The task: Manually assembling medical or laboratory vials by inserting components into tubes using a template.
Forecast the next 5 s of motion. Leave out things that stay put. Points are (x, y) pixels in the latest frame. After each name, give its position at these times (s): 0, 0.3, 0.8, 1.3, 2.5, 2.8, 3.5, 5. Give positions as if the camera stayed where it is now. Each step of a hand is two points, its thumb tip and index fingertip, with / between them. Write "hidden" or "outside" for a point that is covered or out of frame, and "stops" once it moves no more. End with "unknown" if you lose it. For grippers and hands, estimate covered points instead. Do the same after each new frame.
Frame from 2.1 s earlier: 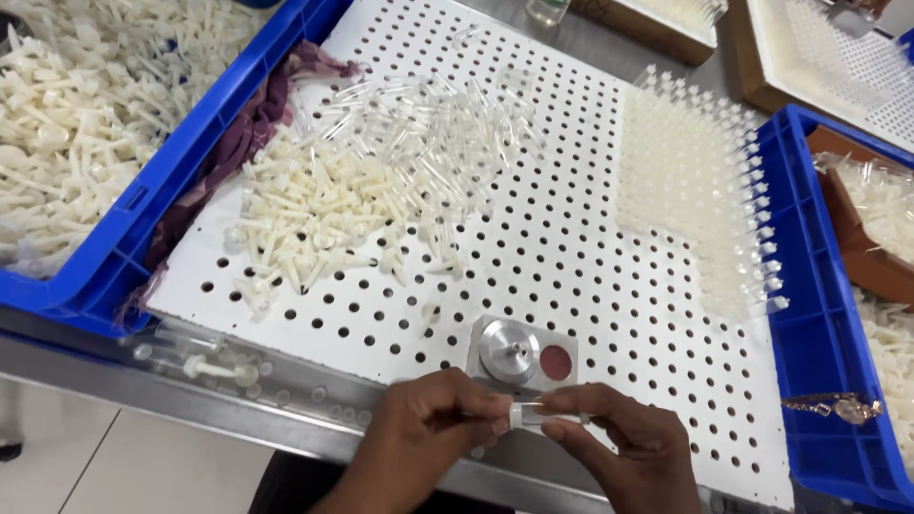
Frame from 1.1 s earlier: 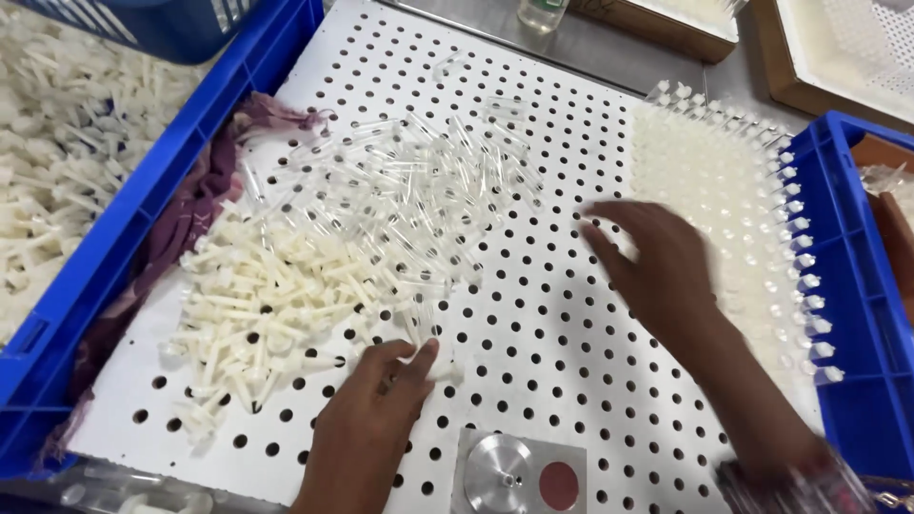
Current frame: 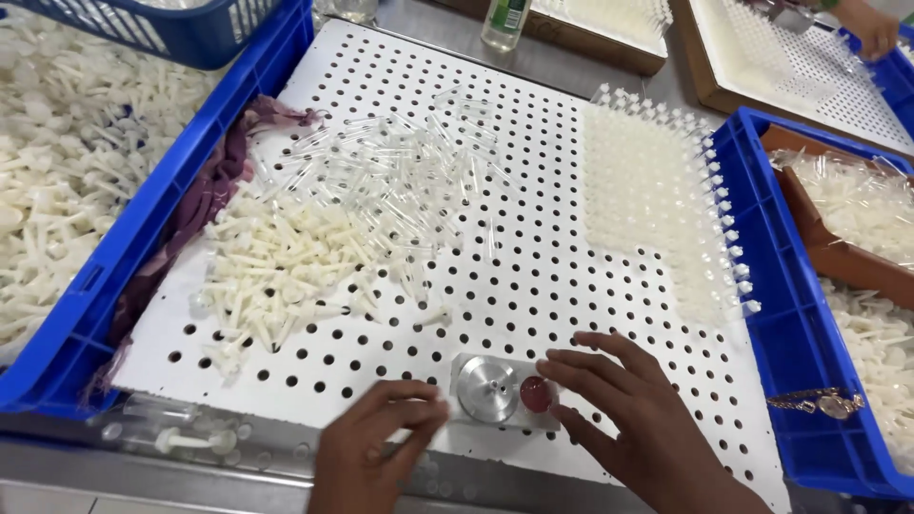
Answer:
clear tube: (543, 388) (553, 409) (677, 278) (638, 282) (638, 282) (638, 282) hidden hidden
white applicator cap: (440, 405) (526, 410) (692, 289) (645, 269) (645, 269) (645, 269) hidden hidden
clear tube: hidden hidden hidden hidden (547, 452) (615, 383) hidden hidden
white applicator cap: hidden hidden hidden (424, 322) (515, 448) (599, 383) hidden hidden
left hand: (438, 421)/(445, 399) (513, 425)/(515, 404) (446, 348)/(481, 297) (425, 349)/(443, 305) (501, 458)/(514, 434) (562, 406)/(592, 373) (694, 230)/(695, 222) (355, 347)/(367, 298)
right hand: (563, 420)/(541, 369) (581, 417)/(565, 394) (658, 285)/(661, 267) (492, 247)/(502, 233) (563, 466)/(568, 430) (640, 384)/(623, 362) (709, 261)/(726, 228) (525, 214)/(513, 198)

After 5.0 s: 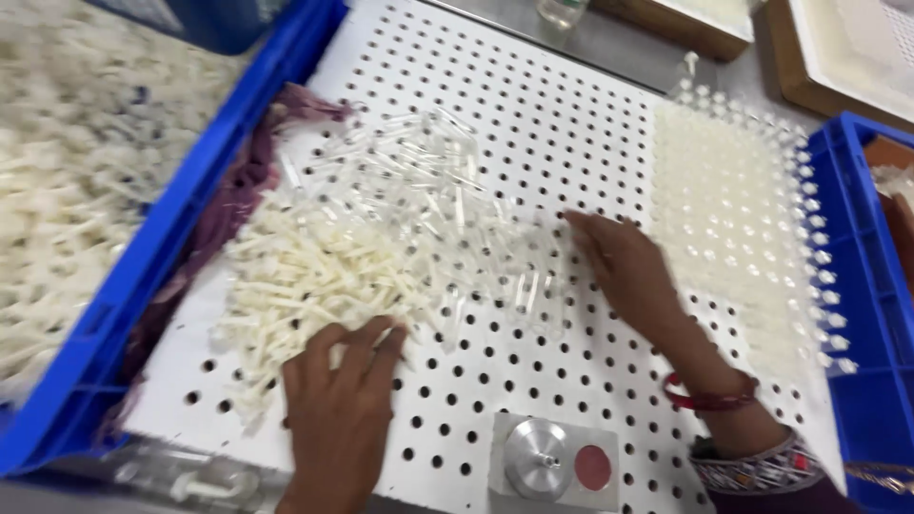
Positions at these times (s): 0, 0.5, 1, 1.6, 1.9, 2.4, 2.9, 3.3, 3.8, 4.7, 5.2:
clear tube: hidden (652, 419) (625, 459) (614, 472) (844, 389) hidden hidden hidden hidden hidden hidden
white applicator cap: hidden (426, 360) (509, 502) (603, 492) (862, 394) hidden hidden hidden hidden hidden hidden
clear tube: hidden hidden hidden hidden hidden (581, 199) (619, 455) (624, 471) outside hidden hidden
white applicator cap: hidden hidden hidden hidden hidden hidden (331, 460) (437, 490) outside hidden hidden
left hand: (379, 382)/(394, 328) (404, 375)/(422, 347) (515, 504)/(521, 484) outside/(603, 504) (419, 384)/(412, 337) (352, 440)/(352, 381) (356, 434)/(351, 423) (423, 500)/(428, 459) outside (397, 380)/(410, 335) (410, 380)/(414, 337)
right hand: (580, 230)/(566, 208) (658, 439)/(658, 398) (624, 488)/(625, 441) (637, 468)/(611, 445) (826, 390)/(844, 383) (586, 213)/(598, 211) (625, 480)/(627, 436) (637, 504)/(637, 459) outside (630, 287)/(629, 268) (645, 449)/(643, 405)

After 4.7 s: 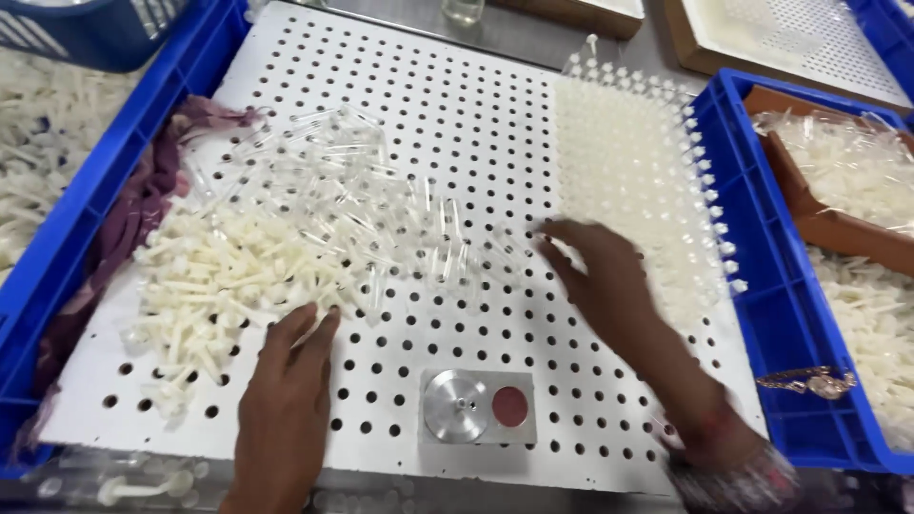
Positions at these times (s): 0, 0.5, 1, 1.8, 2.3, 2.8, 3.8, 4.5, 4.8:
clear tube: hidden (560, 381) (576, 416) (747, 307) hidden hidden hidden hidden hidden
white applicator cap: hidden (347, 331) (492, 442) (762, 308) hidden hidden hidden hidden hidden
clear tube: hidden hidden hidden hidden (498, 265) (528, 404) (518, 405) hidden hidden
white applicator cap: hidden hidden hidden hidden (283, 359) (346, 376) (489, 415) hidden hidden
clear tube: hidden hidden hidden hidden hidden hidden hidden (508, 298) (575, 377)
left hand: (324, 361)/(333, 316) (336, 360)/(336, 317) (483, 453)/(486, 421) (332, 342)/(307, 283) (303, 358)/(288, 338) (322, 425)/(329, 398) (466, 444)/(480, 418) (312, 369)/(326, 306) (307, 347)/(305, 314)
right hand: (540, 249)/(538, 232) (566, 397)/(563, 358) (573, 442)/(569, 410) (734, 312)/(745, 305) (502, 279)/(507, 266) (544, 431)/(524, 384) (528, 410)/(520, 389) (499, 304)/(514, 291) (576, 392)/(569, 369)

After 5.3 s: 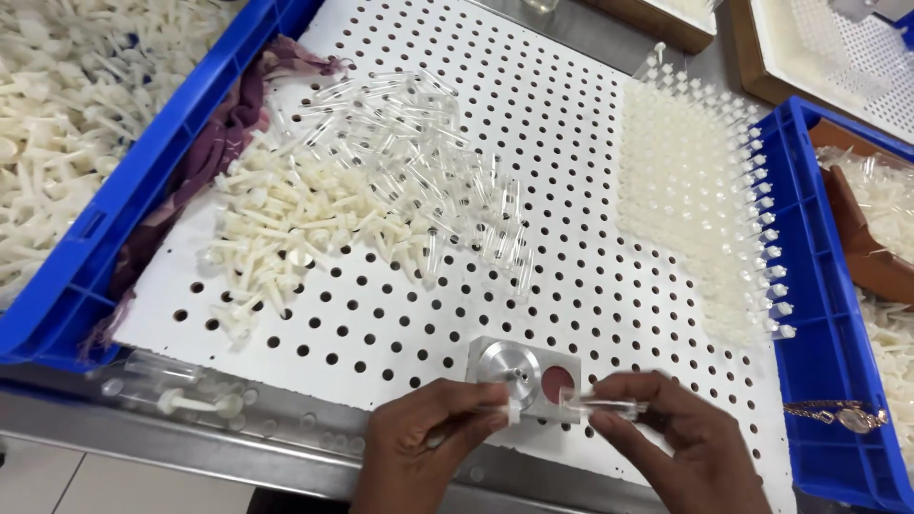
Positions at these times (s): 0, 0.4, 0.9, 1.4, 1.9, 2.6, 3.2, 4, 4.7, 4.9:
clear tube: (600, 405) (548, 447) (695, 270) hidden hidden hidden hidden hidden hidden hidden
white applicator cap: (506, 411) (520, 442) (713, 276) hidden hidden hidden hidden hidden hidden hidden
clear tube: hidden hidden hidden (609, 324) (583, 376) (595, 444) (709, 283) hidden hidden hidden
white applicator cap: hidden hidden (406, 270) (419, 279) (484, 380) (563, 437) (724, 287) hidden hidden hidden
clear tube: hidden hidden hidden hidden hidden hidden hidden (585, 362) (584, 404) (551, 423)
white applicator cap: hidden hidden hidden hidden hidden hidden hidden hidden (456, 423) (521, 417)
left hand: (500, 423)/(504, 400) (504, 436)/(522, 426) (404, 309)/(422, 258) (415, 289)/(404, 277) (473, 407)/(481, 383) (538, 429)/(559, 420) (403, 296)/(425, 261) (388, 312)/(382, 267) (459, 439)/(442, 418) (501, 436)/(508, 412)
right hand: (596, 427)/(596, 399) (557, 470)/(561, 435) (682, 272)/(696, 263) (592, 333)/(595, 285) (583, 404)/(573, 360) (594, 474)/(601, 456) (692, 285)/(700, 280) (596, 374)/(593, 337) (595, 416)/(594, 362) (580, 428)/(560, 407)

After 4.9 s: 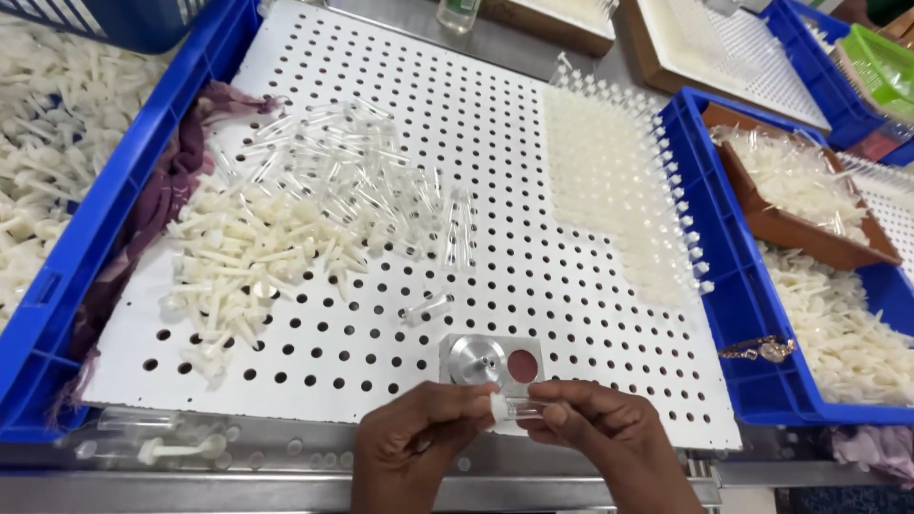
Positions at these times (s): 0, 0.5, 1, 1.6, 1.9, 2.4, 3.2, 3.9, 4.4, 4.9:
white applicator cap: (498, 407) (527, 406) hidden hidden hidden hidden hidden hidden hidden hidden
clear tube: (427, 308) (427, 308) (427, 308) (516, 351) (498, 367) (507, 402) (645, 242) hidden hidden hidden
white applicator cap: hidden hidden hidden hidden hidden (469, 390) (659, 245) hidden hidden hidden
clear tube: hidden hidden hidden hidden hidden hidden hidden hidden (541, 335) (510, 353)
white applicator cap: hidden hidden hidden hidden hidden hidden (371, 281) (359, 332) (351, 352) (434, 403)
left hand: (482, 427)/(486, 404) (508, 425)/(511, 409) (474, 435)/(463, 319) (382, 322)/(366, 287) (375, 352)/(383, 333) (455, 406)/(457, 388) (392, 311)/(400, 280) (379, 323)/(364, 313) (343, 382)/(356, 349) (424, 421)/(430, 401)
right hand: (554, 410)/(535, 394) (559, 409)/(542, 398) (631, 288)/(646, 268) (517, 357)/(510, 328) (506, 389)/(492, 351) (521, 418)/(522, 390) (633, 240)/(642, 229) (542, 214)/(547, 199) (549, 348)/(543, 325) (510, 376)/(500, 341)

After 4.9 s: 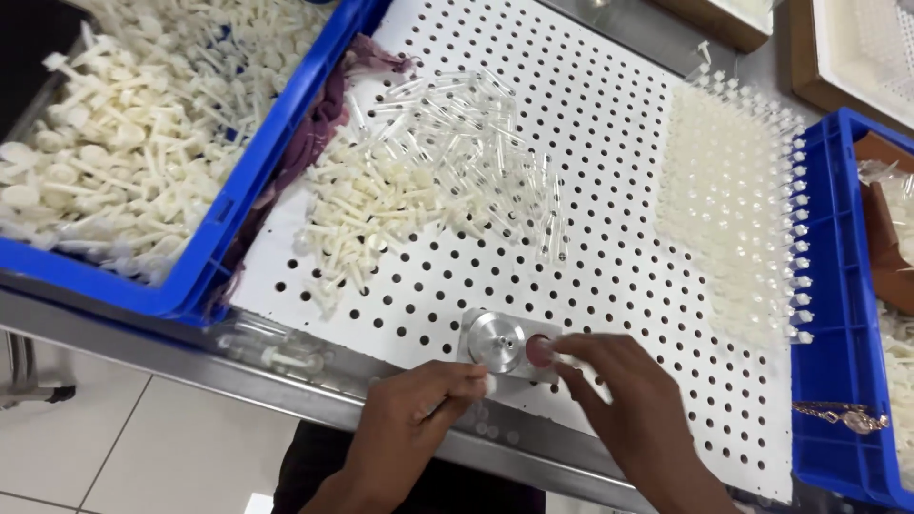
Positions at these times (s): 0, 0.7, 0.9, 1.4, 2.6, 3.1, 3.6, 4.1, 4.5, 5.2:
clear tube: (566, 357) (717, 305) (733, 288) hidden hidden hidden hidden hidden hidden hidden
white applicator cap: (486, 384) (733, 319) (745, 295) hidden hidden hidden hidden hidden hidden hidden
clear tube: hidden hidden hidden (601, 323) (745, 308) hidden hidden hidden hidden hidden
white applicator cap: hidden hidden (361, 279) (421, 323) (765, 318) hidden hidden hidden hidden hidden
clear tube: hidden hidden hidden hidden hidden hidden (568, 352) (558, 411) (591, 439) hidden
white applicator cap: hidden hidden hidden hidden hidden hidden hidden (525, 393) (583, 425) hidden
left hand: (474, 397)/(483, 381) (405, 318)/(387, 280) (376, 311)/(384, 267) (425, 323)/(431, 296) (379, 315)/(374, 270) (372, 289)/(371, 262) (384, 359)/(409, 327) (506, 406)/(515, 383) (568, 444)/(572, 435) (339, 348)/(345, 323)
right hand: (561, 378)/(559, 343) (706, 302)/(721, 289) (711, 289)/(725, 283) (590, 335)/(597, 296) (736, 307)/(755, 300) (598, 253)/(605, 237) (577, 365)/(581, 337) (574, 421)/(576, 390) (596, 447)/(591, 427) (596, 230)/(603, 226)

